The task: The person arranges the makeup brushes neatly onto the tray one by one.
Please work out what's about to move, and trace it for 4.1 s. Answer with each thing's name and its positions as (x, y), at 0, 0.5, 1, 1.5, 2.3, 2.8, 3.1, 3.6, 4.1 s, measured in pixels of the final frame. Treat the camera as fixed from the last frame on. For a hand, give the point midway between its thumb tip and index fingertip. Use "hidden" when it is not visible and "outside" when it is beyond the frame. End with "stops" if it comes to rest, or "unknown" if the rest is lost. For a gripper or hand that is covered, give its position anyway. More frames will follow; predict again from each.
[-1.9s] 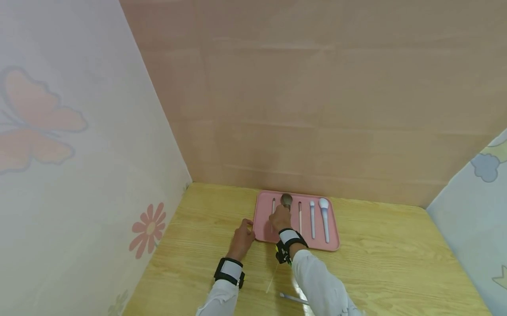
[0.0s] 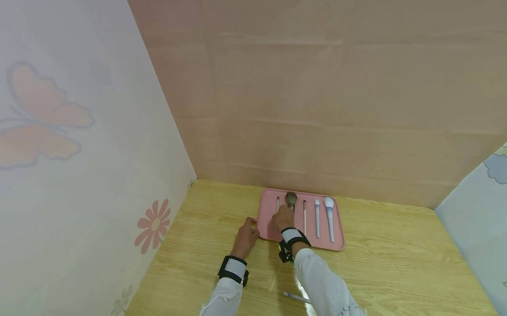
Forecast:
right hand: (281, 219) (281, 219) (278, 219) (287, 224) (304, 245) (316, 271) (319, 288) (314, 311) (314, 310)

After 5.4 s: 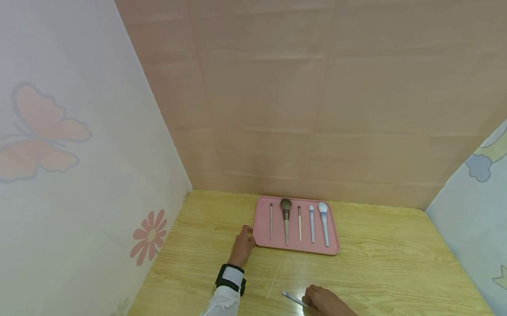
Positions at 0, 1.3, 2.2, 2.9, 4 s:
slim lavender makeup brush with small white tip: (305, 305) (300, 270) (294, 244) (291, 232) (279, 223)
right hand: (311, 313) (307, 277) (298, 248) (294, 236) (282, 226)

